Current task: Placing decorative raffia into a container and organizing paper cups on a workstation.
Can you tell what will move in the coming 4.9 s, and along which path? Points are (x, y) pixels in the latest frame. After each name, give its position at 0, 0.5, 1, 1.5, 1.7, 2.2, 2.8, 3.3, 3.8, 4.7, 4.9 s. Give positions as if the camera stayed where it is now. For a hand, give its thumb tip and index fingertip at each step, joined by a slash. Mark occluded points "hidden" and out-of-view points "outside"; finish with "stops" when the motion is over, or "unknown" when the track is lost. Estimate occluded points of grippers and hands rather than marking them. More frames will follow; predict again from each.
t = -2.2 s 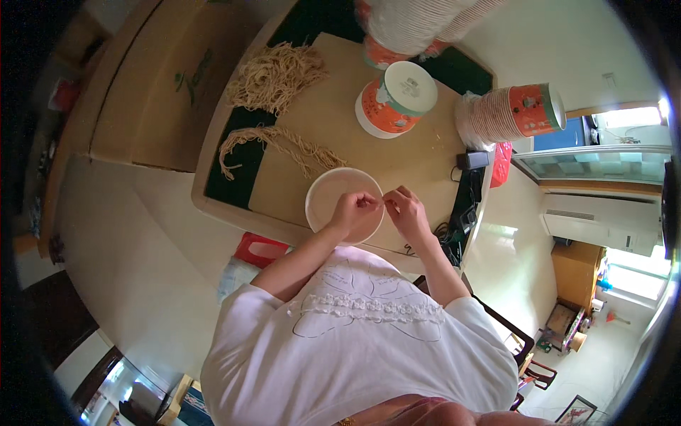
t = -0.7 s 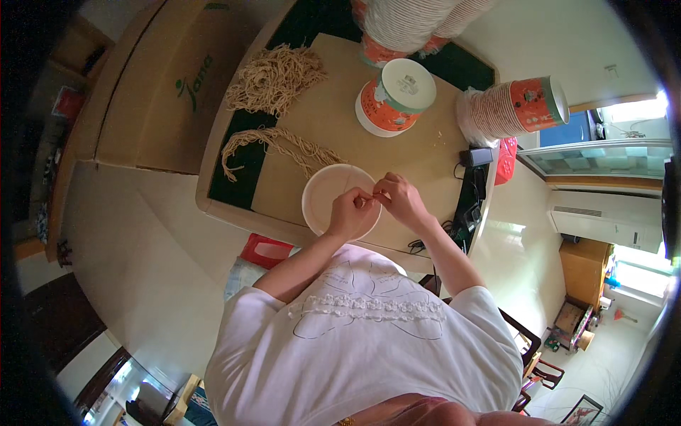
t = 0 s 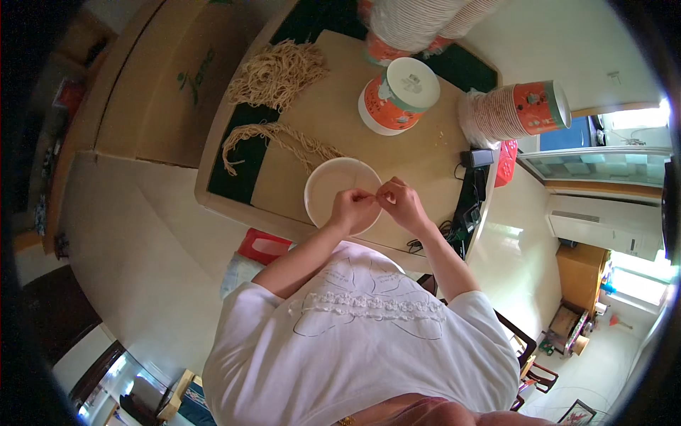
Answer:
single tan raffia string: (373, 196) (360, 190) stops

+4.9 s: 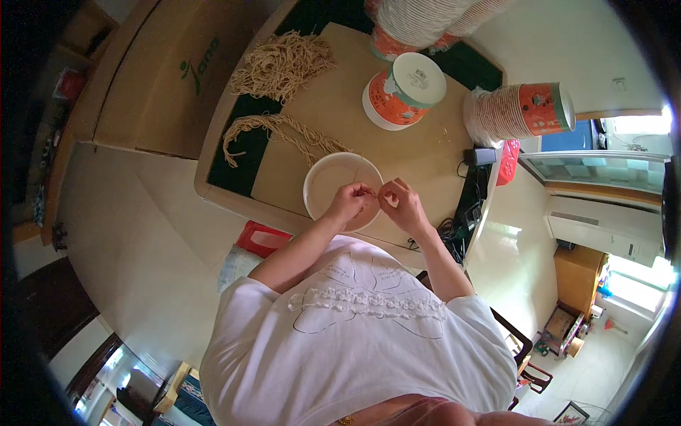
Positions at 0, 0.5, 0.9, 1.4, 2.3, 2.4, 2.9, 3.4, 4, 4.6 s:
left hand: (372, 197)/(373, 195) (369, 194)/(370, 195) (367, 193)/(369, 195) (365, 191)/(371, 194) (368, 192)/(369, 194) (367, 192)/(368, 193) (368, 194)/(369, 194) (365, 187)/(366, 191) (370, 197)/(368, 193) (361, 186)/(364, 187)

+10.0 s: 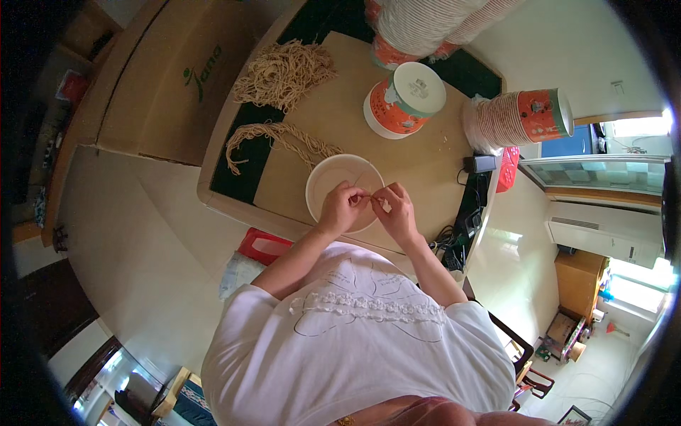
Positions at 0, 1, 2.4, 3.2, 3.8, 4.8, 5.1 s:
single tan raffia string: (366, 195) (365, 194) (365, 191) (367, 193) (357, 184) (366, 200) (363, 200)
left hand: (366, 199)/(365, 196) (365, 197)/(363, 193) (362, 187)/(361, 189) (369, 190)/(368, 191) (352, 199)/(349, 198) (361, 201)/(359, 200) (358, 203)/(356, 200)
right hand: (376, 202)/(378, 199) (374, 203)/(377, 199) (375, 202)/(376, 203) (375, 202)/(376, 202) (380, 204)/(391, 190) (372, 205)/(376, 195) (369, 204)/(372, 198)

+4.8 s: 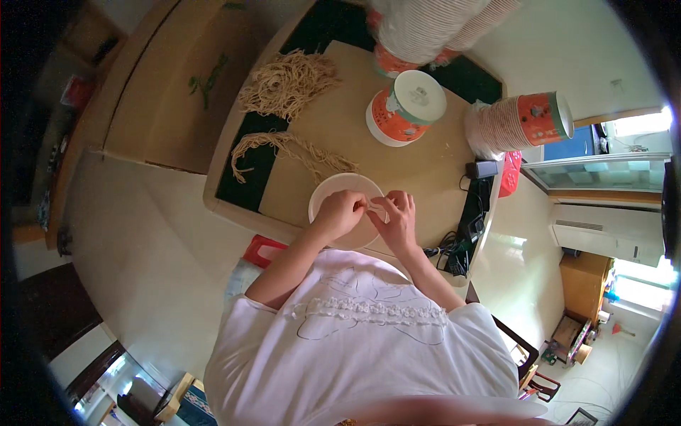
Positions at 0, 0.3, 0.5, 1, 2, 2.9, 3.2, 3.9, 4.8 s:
orange paper bucket with white interior: (347, 210) (342, 208) (343, 208) (340, 208) (345, 209) (348, 211) (347, 217) (347, 218) (360, 217)
left hand: (364, 208)/(362, 207) (362, 210)/(359, 207) (358, 210)/(357, 208) (355, 209)/(353, 208) (338, 205)/(339, 194) (361, 208)/(359, 207) (357, 211)/(356, 212) (370, 209)/(370, 207) (353, 216)/(350, 217)
right hand: (375, 212)/(379, 202) (372, 211)/(374, 205) (372, 213)/(373, 207) (367, 212)/(367, 206) (379, 210)/(379, 203) (384, 211)/(383, 204) (383, 212)/(381, 202) (382, 215)/(380, 203) (391, 203)/(394, 192)

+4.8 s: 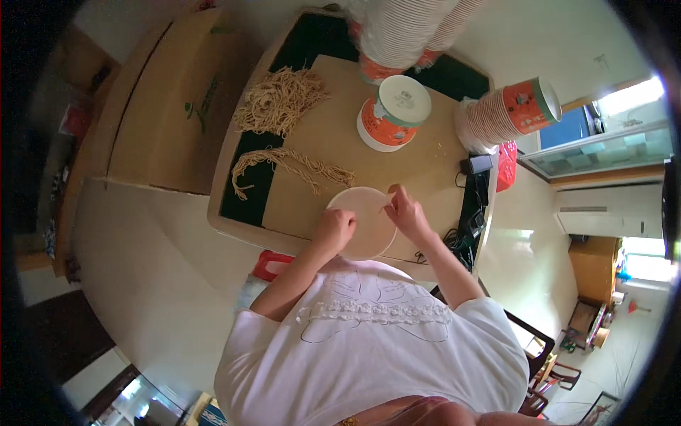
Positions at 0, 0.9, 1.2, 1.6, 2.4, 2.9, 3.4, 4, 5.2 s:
orange paper bucket with white interior: (360, 223) (381, 195) (381, 195) (381, 195) (379, 195) (385, 197) (383, 199) (383, 204) (374, 202)
single tan raffia string: (370, 213) (357, 222) (362, 224) (372, 233) (376, 230) (377, 207) (379, 209) (384, 205) (397, 207)
left hand: (353, 222)/(350, 224) (352, 257)/(353, 258) (360, 242)/(365, 243) (371, 258)/(375, 259) (370, 226)/(375, 222) (387, 208)/(388, 199) (378, 213)/(383, 196) (378, 213)/(386, 202) (389, 205)/(387, 203)
right hand: (389, 206)/(390, 196) (396, 173)/(397, 165) (369, 261)/(364, 263) (376, 248)/(371, 253) (385, 235)/(383, 236) (381, 244)/(378, 240) (393, 213)/(394, 210) (392, 214)/(393, 209) (403, 204)/(404, 199)

